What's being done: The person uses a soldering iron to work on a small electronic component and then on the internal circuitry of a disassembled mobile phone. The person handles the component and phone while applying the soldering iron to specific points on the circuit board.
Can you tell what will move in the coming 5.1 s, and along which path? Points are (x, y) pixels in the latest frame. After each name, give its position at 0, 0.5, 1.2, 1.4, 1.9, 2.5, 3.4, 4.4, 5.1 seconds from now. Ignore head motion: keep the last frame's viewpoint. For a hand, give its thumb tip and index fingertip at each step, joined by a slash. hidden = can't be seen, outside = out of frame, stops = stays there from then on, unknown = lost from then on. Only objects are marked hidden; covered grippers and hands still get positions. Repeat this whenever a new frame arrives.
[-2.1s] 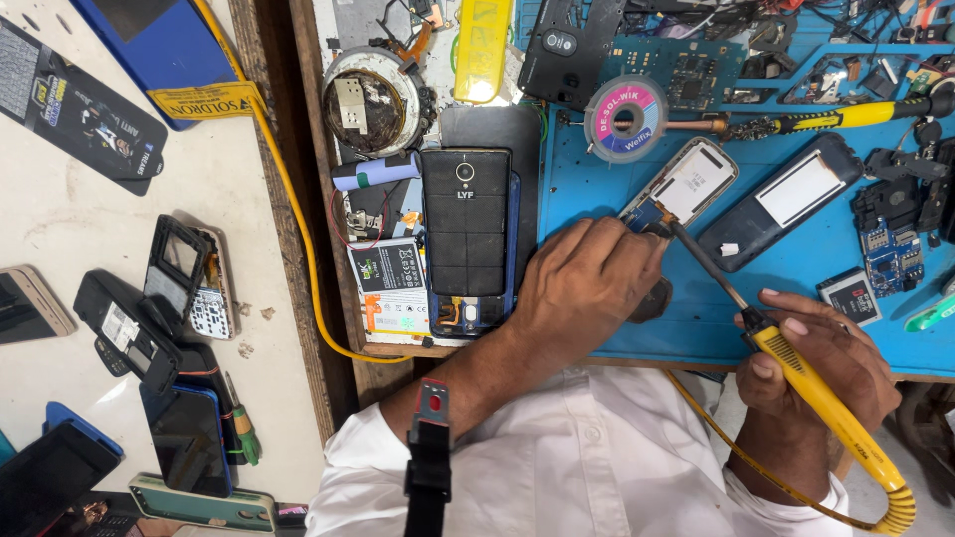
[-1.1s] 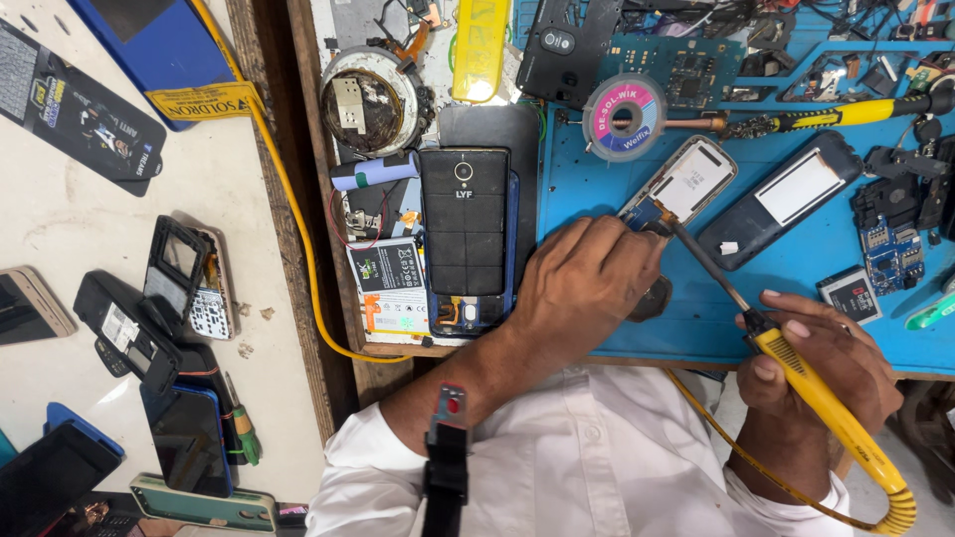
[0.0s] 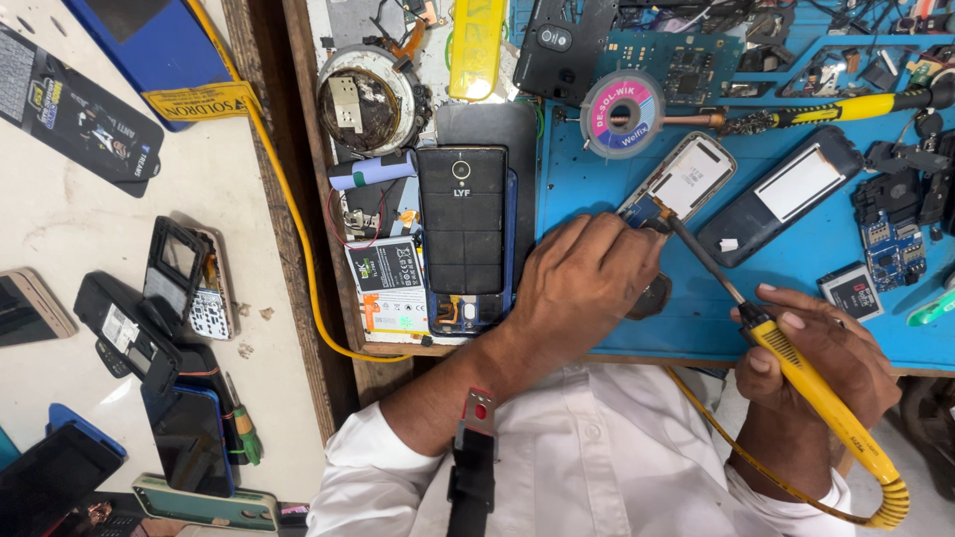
yellow soldering iron with yellow cord: (795, 367) (800, 373) (804, 374) (804, 373) (807, 373) (853, 369) (888, 308) (875, 322) (885, 323)
disassembled silver phone with exposed circuit board: (675, 186) (676, 187) (675, 187) (674, 187) (674, 188) (690, 193) (786, 223) (754, 231) (766, 234)
round desoldering wick spool with pink and blue label: (621, 113) (621, 113) (621, 113) (621, 113) (621, 113) (621, 113) (689, 84) hidden hidden
left hand: (659, 249)/(641, 255) (658, 248)/(643, 253) (657, 250)/(640, 256) (656, 249)/(641, 253) (661, 250)/(642, 251) (670, 249)/(655, 248) (766, 218)/(867, 159) (728, 233)/(832, 169) (764, 235)/(784, 202)
right hand: (759, 342)/(794, 313) (765, 354)/(803, 324) (770, 351)/(809, 322) (772, 352)/(810, 321) (776, 354)/(817, 323) (823, 310)/(803, 288) (884, 333)/(909, 289) (869, 344)/(898, 297) (878, 343)/(908, 298)

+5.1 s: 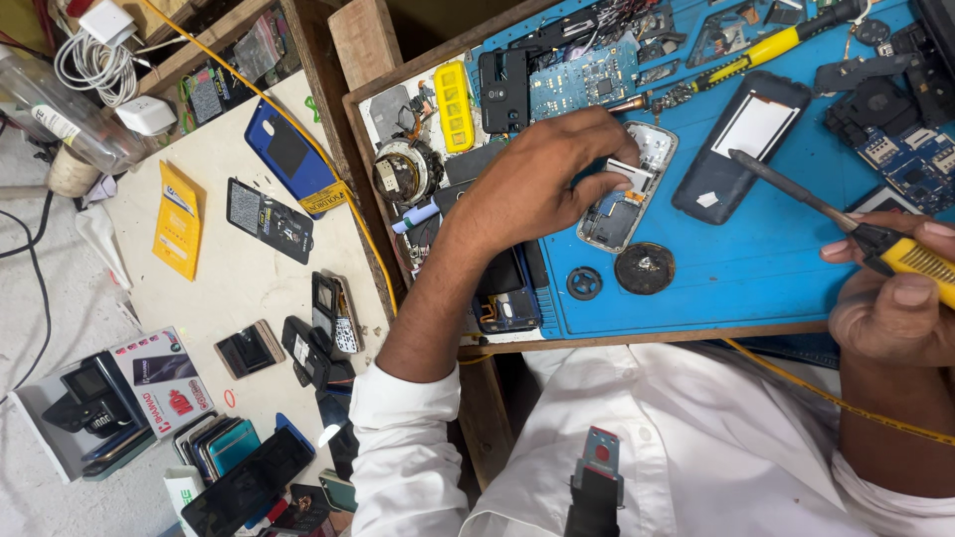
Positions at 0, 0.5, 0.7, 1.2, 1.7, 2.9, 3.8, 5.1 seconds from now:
yellow soldering iron with yellow cord: (906, 258) (904, 257) (906, 257) outside outside (898, 191) (907, 217) (904, 227)
disassembled silver phone with exposed circuit board: (627, 188) (625, 189) (621, 193) (602, 204) (556, 204) (524, 232) (532, 231) (552, 229)
left hand: (625, 189)/(626, 160) (630, 182)/(640, 146) (630, 183)/(649, 130) (609, 174)/(642, 176) (549, 187)/(539, 178) (528, 270)/(488, 240) (523, 245)/(510, 221) (540, 241)/(537, 216)
right hand: (906, 283)/(921, 225) (907, 285)/(922, 223) (909, 282)/(923, 223) outside outside outside outside/(945, 279) outside/(930, 294)

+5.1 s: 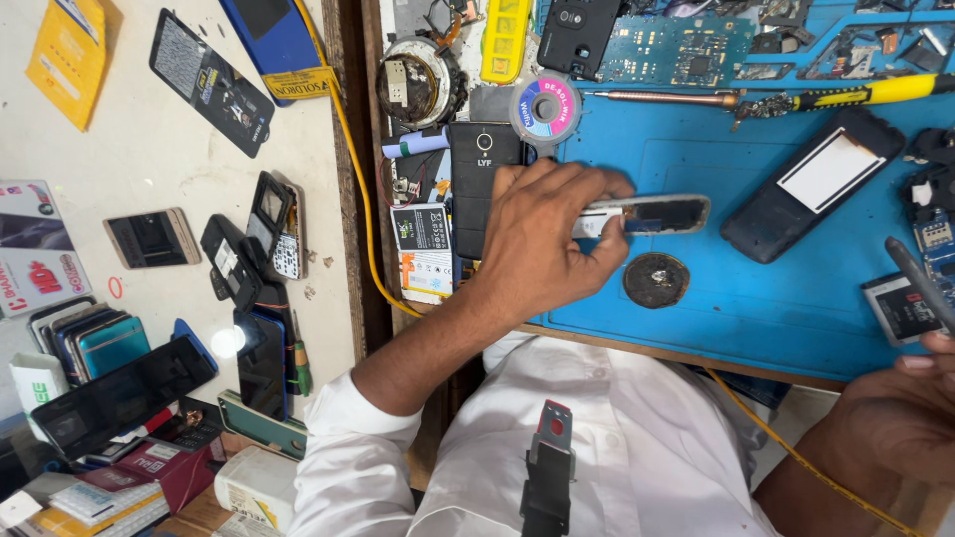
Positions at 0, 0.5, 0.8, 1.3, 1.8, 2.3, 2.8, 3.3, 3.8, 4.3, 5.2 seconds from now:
yellow soldering iron with yellow cord: (933, 298) (904, 285) (894, 285) (894, 288) (889, 313) (905, 339) (912, 356) (913, 365) (920, 382) (791, 402) (745, 372)
disassembled silver phone with exposed circuit board: (637, 218) (652, 201) (656, 200) (653, 203) (659, 213) (655, 218) (652, 218) (657, 219) (655, 220) (650, 219) hidden
left hand: (617, 226)/(623, 196) (632, 248)/(641, 171) (633, 245)/(638, 174) (631, 248)/(632, 177) (632, 253)/(643, 200) (630, 260)/(646, 206) (632, 263)/(635, 203) (636, 260)/(630, 204) (633, 264)/(633, 207) (627, 263)/(637, 207) unknown
right hand: outside/(927, 365) (954, 428)/(904, 356) (937, 424)/(883, 357) (950, 441)/(887, 359) (935, 422)/(896, 362) (932, 405)/(920, 369) (922, 405)/(921, 371) (938, 412)/(894, 373) (936, 410)/(897, 369) (765, 387)/(800, 367) (711, 336)/(741, 316)

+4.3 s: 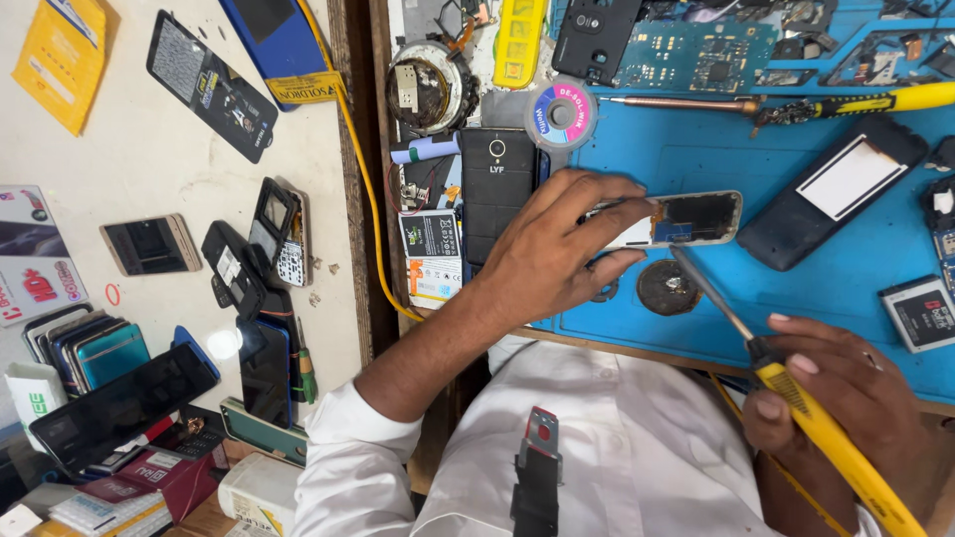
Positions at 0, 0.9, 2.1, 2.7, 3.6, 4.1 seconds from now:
yellow soldering iron with yellow cord: (798, 401) (757, 373) (753, 370) (753, 370) (759, 369) (759, 365)
right hand: (772, 386)/(808, 367) (722, 337)/(753, 318) (718, 336)/(752, 314) (722, 334)/(754, 316) stops

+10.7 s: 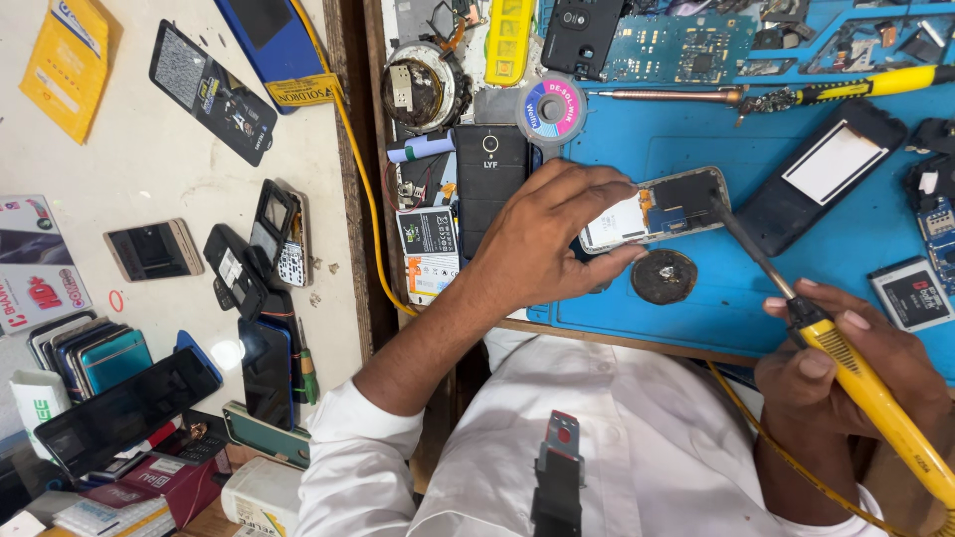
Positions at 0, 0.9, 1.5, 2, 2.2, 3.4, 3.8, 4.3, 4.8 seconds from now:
yellow soldering iron with yellow cord: (846, 359) (856, 357) (859, 362) (865, 361) (863, 360) (759, 355) (753, 355) (747, 350) (743, 351)
left hand: (635, 251)/(630, 192) (629, 252)/(656, 197) (633, 247)/(646, 185) (632, 244)/(641, 175) (634, 242)/(642, 174) (636, 209)/(644, 174) stops
right hand: (838, 312)/(787, 286) (831, 347)/(871, 316) (839, 353)/(884, 321) (840, 357)/(889, 326) (839, 355)/(892, 324) (731, 319)/(758, 301) (721, 320)/(751, 301) (710, 321)/(744, 296) (707, 319)/(740, 299)

